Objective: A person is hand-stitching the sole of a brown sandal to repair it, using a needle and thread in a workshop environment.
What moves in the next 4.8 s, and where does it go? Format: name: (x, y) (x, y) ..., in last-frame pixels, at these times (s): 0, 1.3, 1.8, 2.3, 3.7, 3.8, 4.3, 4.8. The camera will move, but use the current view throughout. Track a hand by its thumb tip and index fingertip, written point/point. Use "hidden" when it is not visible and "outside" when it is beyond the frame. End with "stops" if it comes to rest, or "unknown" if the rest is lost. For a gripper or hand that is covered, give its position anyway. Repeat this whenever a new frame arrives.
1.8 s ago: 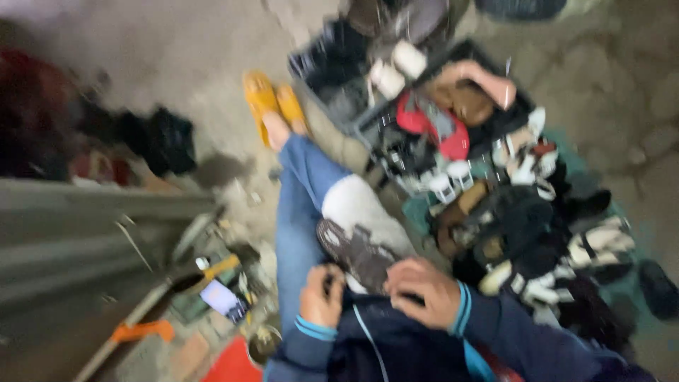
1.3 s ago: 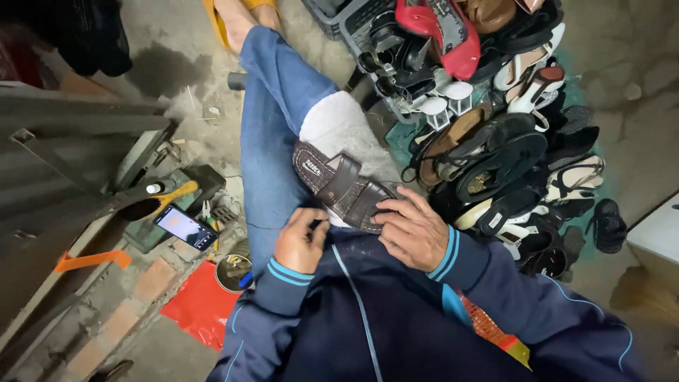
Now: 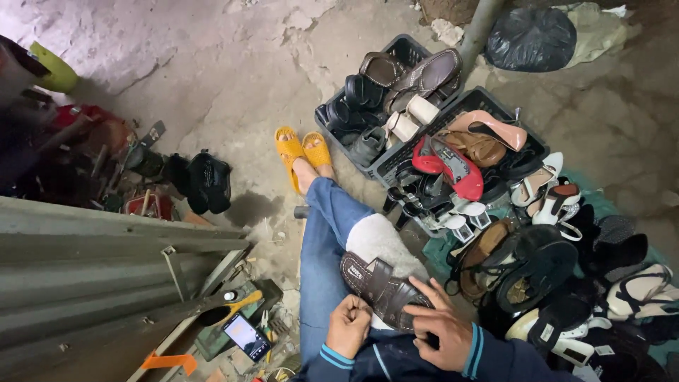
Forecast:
brown leather sandal: (384, 290) (363, 299) (349, 298) (362, 312) stops
stitching awl needle: (355, 311) (343, 328) (273, 354) outside (350, 348) (352, 347) (356, 354) (367, 352)
left hand: (366, 314)/(367, 315) (357, 323)/(363, 318) (361, 363)/(367, 347) (218, 359)/(235, 373) (357, 345)/(362, 337) (357, 346)/(362, 339) (357, 355)/(368, 341) (370, 354)/(378, 335)
right hand: (415, 338)/(432, 341) (372, 364)/(382, 350) outside (392, 315)/(379, 300) (396, 328)/(390, 334) (399, 329)/(391, 331) (436, 346)/(428, 347) (393, 349)/(386, 312)

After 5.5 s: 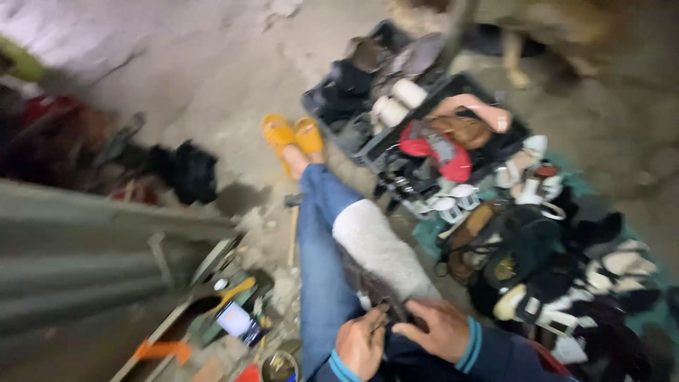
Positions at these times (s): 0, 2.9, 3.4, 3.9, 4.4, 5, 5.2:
brown leather sandal: (376, 292) (378, 267) stops
stitching awl needle: (377, 322) hidden (321, 306) (389, 288) (381, 281) (387, 280) (387, 279)
right hand: (396, 326)/(416, 324) (397, 280)/(406, 296) (408, 291)/(408, 306) (403, 294)/(404, 306) (406, 284)/(415, 306) stops

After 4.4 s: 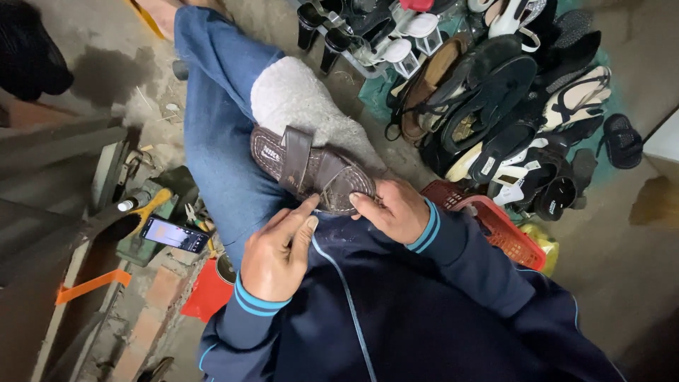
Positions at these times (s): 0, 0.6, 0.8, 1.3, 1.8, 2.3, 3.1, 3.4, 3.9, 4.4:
brown leather sandal: (313, 170) (314, 170) (313, 169) (310, 174) (310, 179) (308, 178) (305, 175) (309, 172) (294, 188) (287, 189)
stitching awl needle: (320, 195) (328, 192) (328, 190) (310, 204) (315, 209) (309, 209) (312, 206) (310, 212) hidden hidden
left hand: (311, 219)/(319, 197) (322, 212)/(330, 195) (322, 213)/(330, 195) (313, 216)/(321, 199) (320, 224)/(325, 197) (321, 210)/(322, 222) (322, 209)/(325, 203) (324, 209)/(336, 198) (302, 217)/(304, 216) (302, 212)/(300, 219)
right hand: (353, 190)/(367, 212) (357, 188)/(368, 207) (355, 192)/(365, 206) (342, 201)/(358, 198) (339, 207)/(354, 202) (335, 204)/(352, 202) (332, 202)/(350, 197) (338, 204)/(354, 197) (319, 233)/(331, 209) (349, 190)/(341, 165)

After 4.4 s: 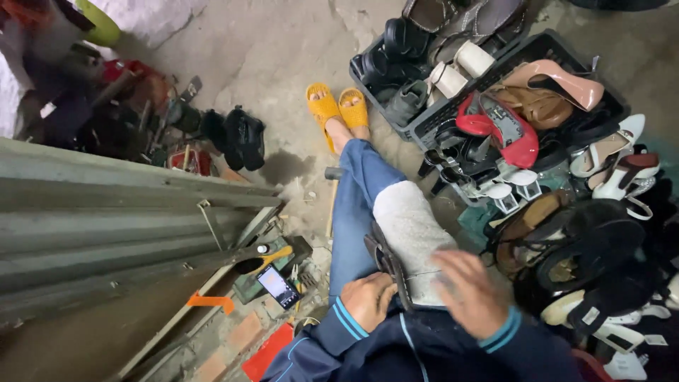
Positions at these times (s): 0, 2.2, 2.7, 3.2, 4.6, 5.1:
brown leather sandal: (388, 265) (367, 275) (389, 263) (398, 259) (401, 259) (394, 260)
stitching awl needle: hidden hidden hidden hidden (369, 299) (384, 292)
left hand: (397, 285)/(391, 293) (347, 307)/(330, 304) (358, 309)/(351, 331) (372, 295)/(370, 317) (386, 285)/(379, 306) (401, 299)/(392, 306)
right hand: (438, 283)/(436, 261) (394, 298)/(384, 267) (445, 311)/(433, 322) (417, 299)/(426, 268) (419, 294)/(425, 274) (418, 291)/(416, 279)

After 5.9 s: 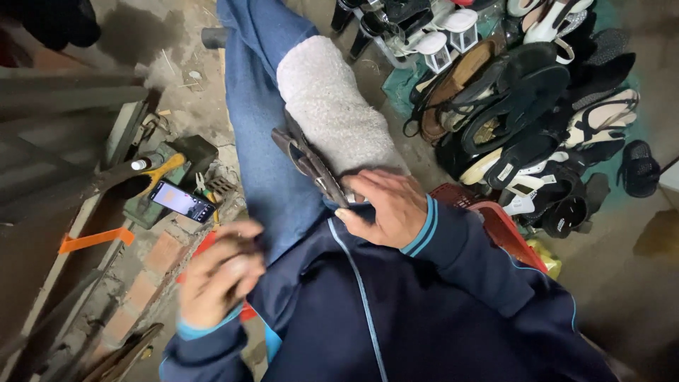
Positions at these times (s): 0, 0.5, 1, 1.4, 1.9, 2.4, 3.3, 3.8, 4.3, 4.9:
brown leather sandal: (311, 164) (304, 170) (308, 169) (310, 166) (316, 153) (323, 143) (335, 158) (395, 190) (415, 170) (424, 157)
stitching awl needle: (220, 244) (91, 291) (297, 219) (322, 221) (329, 208) (343, 195) (346, 215) (310, 251) (311, 233) (300, 230)
dark sewing thread: (297, 197) (338, 189) (382, 182) (403, 163) (259, 207) (268, 197) hidden hidden hidden hidden
left hand: (240, 261)/(236, 280) (94, 293)/(114, 321) (311, 211)/(303, 193) (329, 216)/(337, 193) (335, 202)/(340, 177) (348, 197)/(354, 170) (350, 219)/(363, 195) (324, 248)/(332, 224) (318, 233)/(324, 214) (324, 224)/(317, 199)
right hand: (339, 213)/(344, 184) (334, 218)/(345, 188) (429, 181)/(438, 195) (465, 147)/(477, 149) (376, 170)/(376, 178) (371, 184)/(377, 171) (387, 183)/(385, 177) (475, 219)/(459, 246) (469, 186)/(459, 215) (464, 178)/(461, 212)

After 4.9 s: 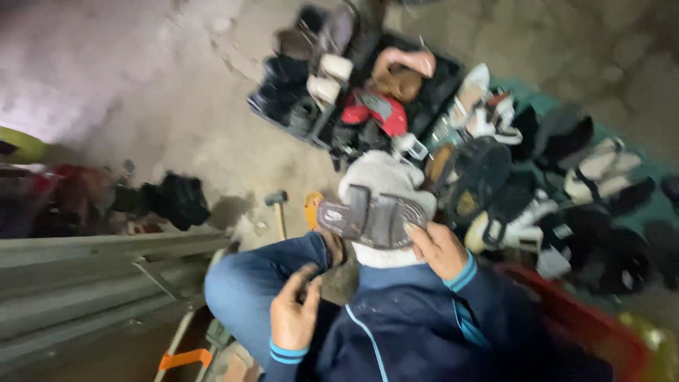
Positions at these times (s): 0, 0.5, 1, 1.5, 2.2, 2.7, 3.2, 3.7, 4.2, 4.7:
brown leather sandal: (372, 219) (364, 212) (370, 196) (358, 202) (345, 207) (345, 204) (346, 205) (349, 223) stops
stitching awl needle: (303, 289) (343, 234) (389, 205) (375, 213) (349, 218) (351, 212) (352, 215) (349, 236) (353, 228) hidden
left hand: (319, 281)/(313, 265) (345, 255)/(341, 228) (379, 222)/(385, 205) (366, 228)/(372, 212) (338, 238)/(344, 218) (341, 230)/(349, 214) (341, 232)/(351, 216) (346, 257)/(353, 223) (340, 249)/(359, 221) (347, 244)/(357, 219)
right hand: (408, 227)/(423, 255) (400, 223)/(412, 242) (401, 219)/(422, 229) (390, 220)/(406, 232) (367, 225)/(377, 228) (367, 218)/(376, 228) (365, 216)/(380, 230) (367, 248)/(382, 242) (377, 250)/(388, 240) (373, 248)/(379, 231)

